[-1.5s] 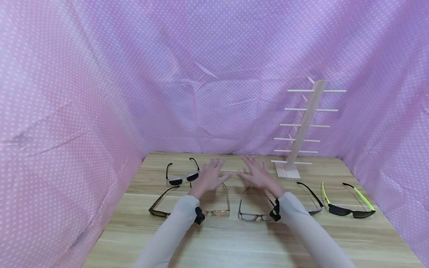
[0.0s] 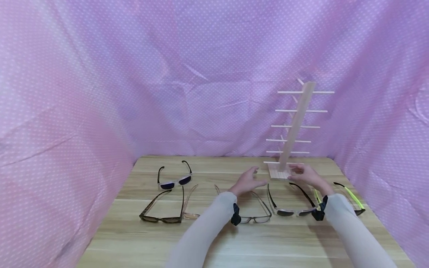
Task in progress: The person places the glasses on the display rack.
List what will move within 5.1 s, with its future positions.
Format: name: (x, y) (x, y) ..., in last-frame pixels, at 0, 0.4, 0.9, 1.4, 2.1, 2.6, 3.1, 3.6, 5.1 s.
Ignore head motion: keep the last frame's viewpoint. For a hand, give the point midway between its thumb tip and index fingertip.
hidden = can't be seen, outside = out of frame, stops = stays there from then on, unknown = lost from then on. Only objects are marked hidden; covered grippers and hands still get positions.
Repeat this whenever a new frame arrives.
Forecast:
wooden glasses display rack: (295, 128) (295, 128) (295, 128) (295, 128) (290, 128) (281, 127) (272, 129) (260, 129) (234, 129)
left hand: (263, 175) (264, 176) (267, 178) (269, 178) (270, 180) (263, 180) (250, 182) (242, 182) (217, 176)
right hand: (289, 172) (290, 174) (288, 177) (288, 177) (286, 177) (277, 177) (271, 178) (261, 178) (239, 178)

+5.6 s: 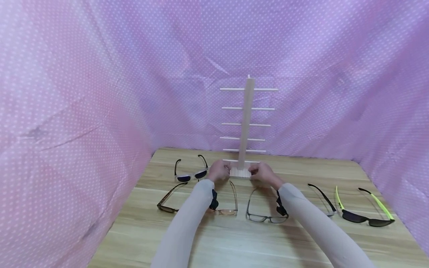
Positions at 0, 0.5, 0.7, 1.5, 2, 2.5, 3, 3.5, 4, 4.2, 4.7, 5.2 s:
left hand: (229, 174) (229, 175) (229, 176) (231, 171) (218, 176) (204, 187) (203, 194) (202, 199) (201, 204) (202, 204) (204, 204) (202, 208)
right hand: (249, 176) (249, 178) (249, 178) (247, 171) (239, 181) (237, 194) (234, 198) (232, 204) (234, 208) stops

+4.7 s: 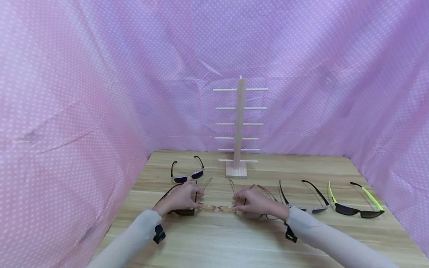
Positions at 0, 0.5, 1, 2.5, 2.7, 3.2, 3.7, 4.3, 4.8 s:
translucent amber-framed glasses: (217, 207) (217, 207) (217, 206) (224, 192) (227, 190) (236, 187) (240, 185) (239, 182) (238, 177)
left hand: (201, 204) (199, 208) (199, 208) (204, 195) (207, 193) (215, 190) (220, 188) (221, 184) (219, 179)
right hand: (233, 206) (233, 209) (234, 210) (242, 195) (245, 193) (254, 189) (259, 187) (258, 182) (255, 178)

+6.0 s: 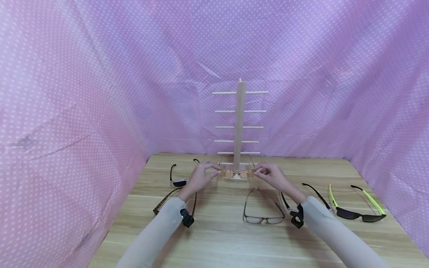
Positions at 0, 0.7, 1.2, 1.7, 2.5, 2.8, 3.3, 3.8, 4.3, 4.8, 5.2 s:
translucent amber-framed glasses: (237, 173) (236, 170) (236, 168) (236, 166) stops
left hand: (219, 173) (219, 169) (220, 167) (220, 165) (221, 163) (220, 163) (220, 162) (219, 162) (219, 162) (219, 163) (217, 165)
right hand: (254, 174) (252, 171) (252, 169) (251, 166) (252, 165) (252, 164) (251, 163) (253, 163) (254, 162) stops

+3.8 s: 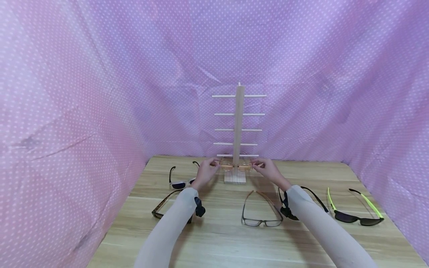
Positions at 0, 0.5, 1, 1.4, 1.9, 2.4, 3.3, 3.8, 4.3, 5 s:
left hand: (219, 164) (218, 164) (218, 165) (216, 167) (211, 169) (201, 171) (177, 171) (166, 173) (165, 178) (169, 179)
right hand: (252, 165) (253, 165) (254, 166) (254, 168) (246, 172) (232, 174) (217, 177) (207, 172) (203, 172) (199, 174)

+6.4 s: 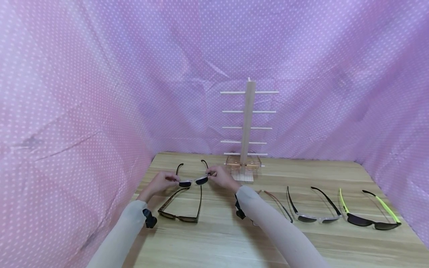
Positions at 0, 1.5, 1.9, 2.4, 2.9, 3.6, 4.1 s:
silver sunglasses with blue-tinted lenses: (193, 181) (191, 181) (188, 178) (193, 176) (205, 181) (218, 187) (225, 189)
left hand: (176, 184) (173, 180) (170, 176) (174, 177) (186, 181) (198, 189) (205, 191)
right hand: (205, 177) (203, 178) (202, 175) (208, 172) (221, 178) (234, 186) (243, 188)

